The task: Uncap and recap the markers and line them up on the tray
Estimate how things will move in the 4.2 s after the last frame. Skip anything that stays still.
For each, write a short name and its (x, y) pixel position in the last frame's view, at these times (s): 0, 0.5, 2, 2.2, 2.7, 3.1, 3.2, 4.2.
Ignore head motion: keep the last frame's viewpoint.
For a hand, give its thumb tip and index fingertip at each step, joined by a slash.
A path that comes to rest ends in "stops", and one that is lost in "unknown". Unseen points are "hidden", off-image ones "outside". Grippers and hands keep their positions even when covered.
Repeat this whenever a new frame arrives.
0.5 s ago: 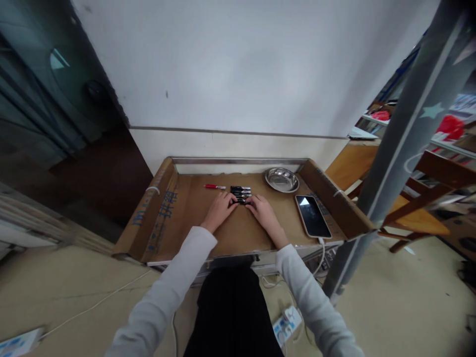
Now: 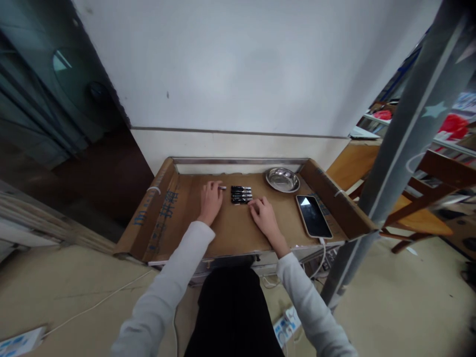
red marker: (217, 186) (233, 199) (240, 204) stops
left hand: (223, 191)/(224, 185) (234, 200)/(237, 195) (236, 205)/(238, 205) (233, 206)/(237, 204) (240, 209)/(242, 207) (237, 207)/(238, 206) (234, 205)/(235, 203) (214, 202)/(213, 196)
right hand: (254, 206)/(249, 204) (251, 195)/(246, 194) (248, 209)/(245, 192) (246, 212)/(244, 196) (250, 210)/(245, 208) (249, 207)/(246, 203) (254, 204)/(251, 198) (264, 204)/(262, 198)

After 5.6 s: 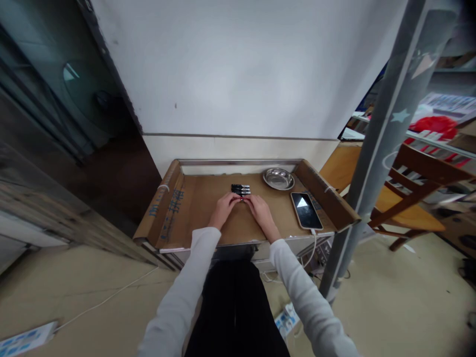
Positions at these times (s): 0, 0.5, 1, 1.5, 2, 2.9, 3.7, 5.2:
red marker: (241, 199) (241, 199) (241, 199) (241, 199) (240, 201) (215, 192) stops
left hand: (240, 200)/(241, 199) (238, 199)/(242, 197) (237, 199)/(243, 195) (240, 201)/(242, 194) (243, 204)/(245, 200) (220, 194)/(224, 190) (236, 204)/(237, 203) (240, 200)/(243, 194)

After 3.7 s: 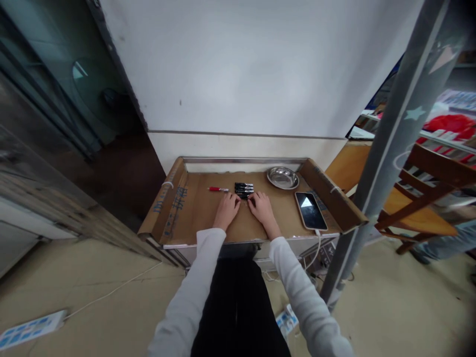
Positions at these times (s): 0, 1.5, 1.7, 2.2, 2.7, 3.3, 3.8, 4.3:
black marker: (244, 196) (245, 196) (244, 198) (241, 197) (219, 193) stops
left hand: (239, 202)/(240, 201) (243, 198)/(246, 193) (247, 202)/(248, 195) (244, 200)/(245, 196) (226, 196)/(227, 192) (234, 196)/(237, 192) (241, 198)/(242, 197) (243, 197)/(247, 194)

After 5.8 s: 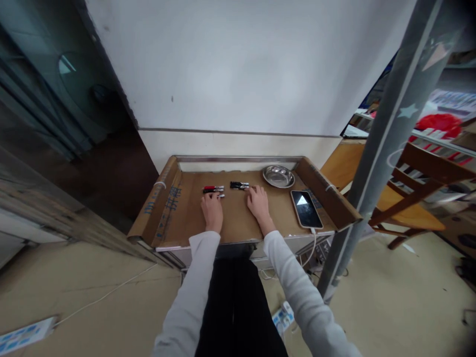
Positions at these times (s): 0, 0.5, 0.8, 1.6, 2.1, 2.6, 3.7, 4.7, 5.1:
black marker: (239, 186) (239, 186) (239, 186) (241, 187) (241, 188) (239, 194) (213, 192) stops
left hand: (219, 198)/(220, 194) (230, 194)/(234, 189) (236, 193)/(236, 189) (241, 191)/(244, 189) (242, 191)/(245, 185) (244, 195)/(243, 194) (220, 193)/(222, 189) (240, 189)/(241, 189) (240, 189)/(242, 187)

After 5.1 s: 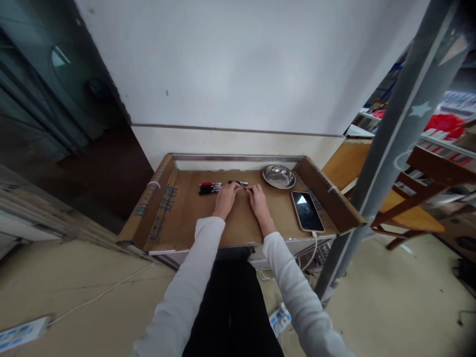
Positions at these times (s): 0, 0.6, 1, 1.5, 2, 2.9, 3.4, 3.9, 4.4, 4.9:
black marker: (238, 183) (239, 183) (237, 195) (238, 195) (209, 197) (210, 198) (225, 201) (243, 184) (233, 175) (235, 186)
left hand: (239, 189)/(240, 188) (239, 192)/(244, 180) (243, 196)/(244, 194) (241, 198)/(244, 193) (217, 199)/(218, 193) (223, 204)/(226, 198) (223, 204)/(224, 200) (246, 183)/(247, 175) (228, 172)/(227, 170) (232, 190)/(236, 188)
right hand: (249, 190)/(245, 189) (249, 194)/(244, 192) (254, 197)/(252, 194) (249, 201)/(245, 192) (247, 203)/(248, 191) (247, 203)/(246, 195) (248, 192)/(243, 190) (246, 188)/(242, 189) (249, 187)/(244, 182) (241, 195)/(241, 189)

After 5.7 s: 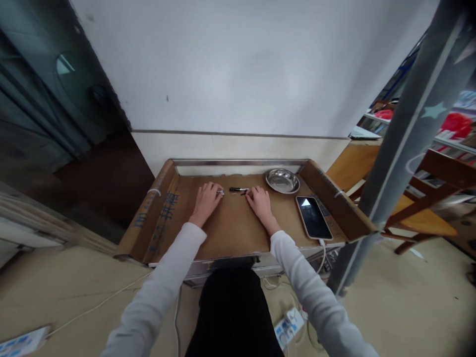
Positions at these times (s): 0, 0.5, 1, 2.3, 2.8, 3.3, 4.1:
black marker: (211, 201) (213, 202) (215, 203) (236, 197) (240, 194) stops
black marker: (210, 199) (210, 199) (210, 199) (210, 199) (210, 199) (210, 199) (238, 191)
left hand: (222, 194)/(222, 191) (209, 205)/(211, 200) (213, 208)/(213, 205) (234, 200)/(237, 199) (239, 204)/(239, 203) (230, 195)/(229, 193) (240, 195)/(239, 187)
right hand: (248, 194)/(248, 194) (239, 202)/(238, 199) (241, 193)/(237, 191) (239, 203)/(235, 201) (246, 203)/(245, 202) (248, 198)/(248, 196) (242, 197)/(238, 197)

